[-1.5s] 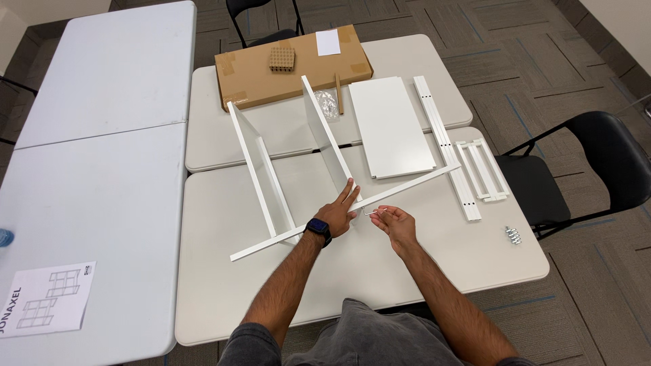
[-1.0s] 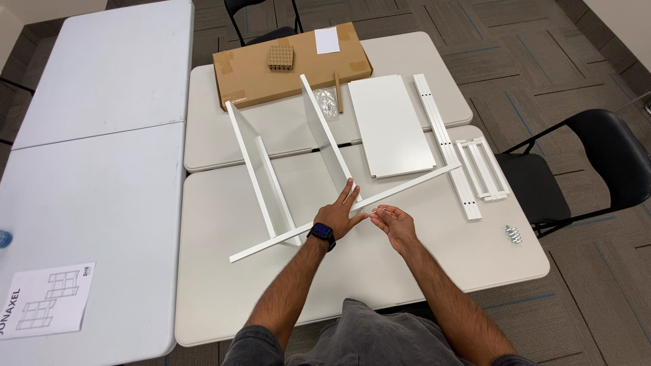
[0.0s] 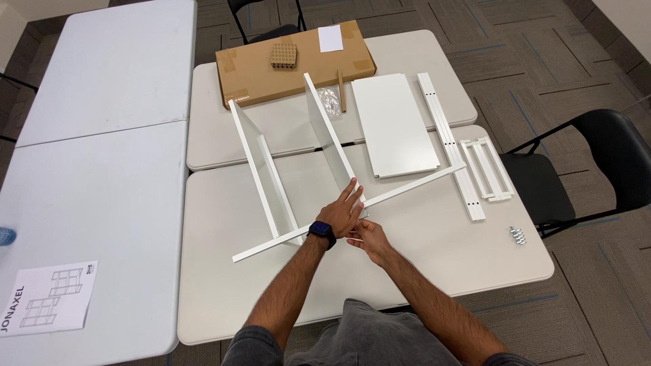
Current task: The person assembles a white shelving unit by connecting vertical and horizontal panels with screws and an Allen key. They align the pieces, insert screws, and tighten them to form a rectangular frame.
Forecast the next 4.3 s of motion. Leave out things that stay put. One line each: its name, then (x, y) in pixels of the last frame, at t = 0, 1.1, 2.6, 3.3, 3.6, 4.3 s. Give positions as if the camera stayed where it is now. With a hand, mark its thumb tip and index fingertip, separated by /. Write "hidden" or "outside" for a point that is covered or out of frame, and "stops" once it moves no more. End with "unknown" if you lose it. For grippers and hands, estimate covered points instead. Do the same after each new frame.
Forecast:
left hand: (364, 205)/(361, 189) (350, 210)/(364, 188) stops
right hand: (355, 220)/(347, 223) (362, 211)/(363, 223) (353, 217)/(353, 217) (369, 206)/(370, 208) (379, 205)/(381, 208) (361, 219)/(353, 219)

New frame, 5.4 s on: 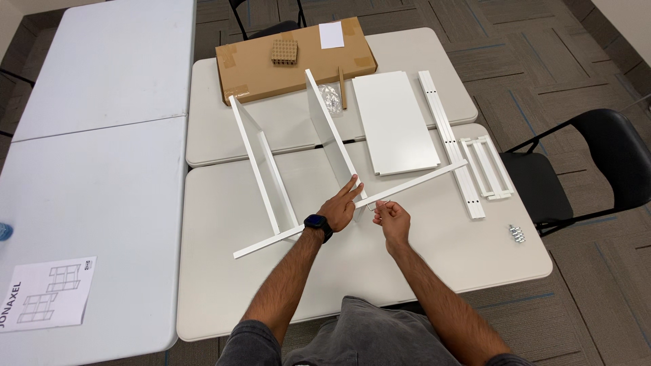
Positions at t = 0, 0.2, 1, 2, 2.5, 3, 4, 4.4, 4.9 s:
small metal Allen key: (375, 208) (376, 210) (365, 214) (361, 214) (361, 215) (364, 213) (360, 214) (360, 213) (365, 212)
right hand: (379, 201)/(380, 204) (379, 203)/(386, 202) (364, 208)/(357, 222) (363, 208)/(349, 223) (370, 205)/(349, 220) (372, 206)/(355, 218) (356, 217)/(373, 219) (359, 215)/(375, 217) (364, 215)/(373, 216)

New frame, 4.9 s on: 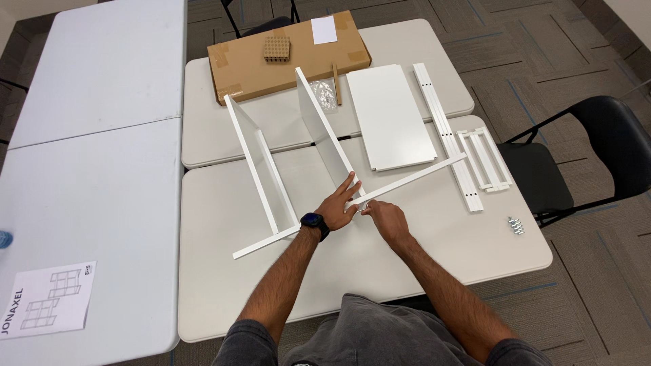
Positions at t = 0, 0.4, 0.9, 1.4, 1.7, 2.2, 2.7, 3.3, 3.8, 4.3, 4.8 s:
left hand: (354, 206)/(362, 183) (348, 203)/(361, 183) (348, 202)/(361, 184) (348, 201)/(361, 183) (347, 202)/(361, 183) (348, 201)/(362, 183) (349, 200)/(362, 182) (356, 204)/(361, 185) (408, 224)/(419, 219) (382, 183)/(367, 181) (377, 174)/(374, 178)
right hand: (362, 212)/(371, 213) (360, 213)/(370, 212) (354, 213)/(373, 208) (361, 214)/(372, 207) (364, 212)/(372, 205) (361, 215)/(362, 214) (365, 206)/(359, 207) (409, 227)/(404, 224) (454, 208)/(449, 199) (452, 162)/(448, 161) (431, 149)/(433, 153)

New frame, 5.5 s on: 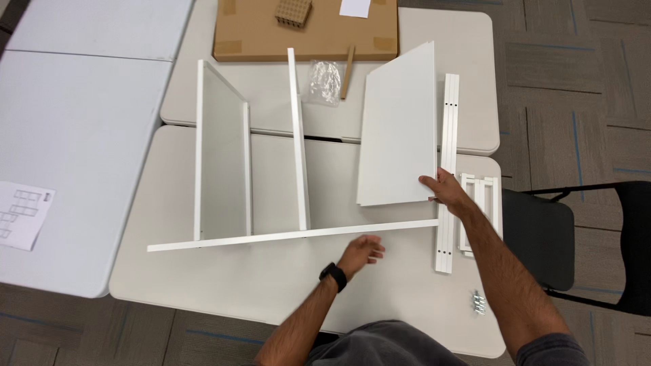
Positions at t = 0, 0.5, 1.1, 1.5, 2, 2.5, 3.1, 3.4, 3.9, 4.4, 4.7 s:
white shelf panel: (399, 130) (385, 123) (382, 137) (382, 156) (390, 162) (389, 161) stops
left hand: (374, 238)/(379, 238) (356, 247)/(361, 241) (351, 236)/(348, 227) (334, 251)/(333, 242) (326, 255)/(324, 245) (374, 258)/(374, 245) (386, 260)/(385, 248) (386, 261)/(384, 245) (388, 263)/(395, 249) stops
right hand: (422, 177)/(426, 177) (394, 166)/(401, 167) (386, 195)/(398, 194) (381, 215)/(390, 218) (384, 221)/(398, 224) stops

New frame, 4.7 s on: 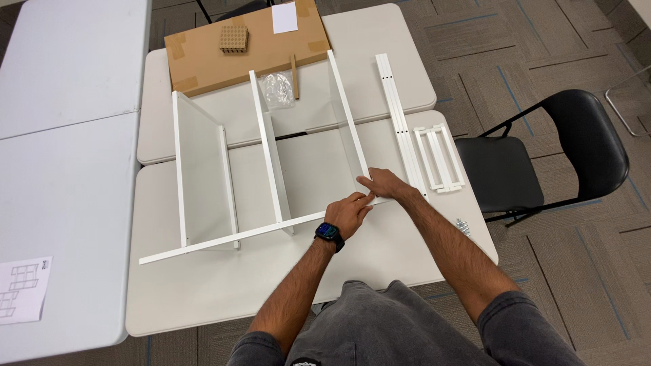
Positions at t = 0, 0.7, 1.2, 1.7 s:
right hand: (357, 177)/(370, 184) (444, 185)/(447, 189) (469, 231)/(469, 226) (459, 221)/(463, 218)

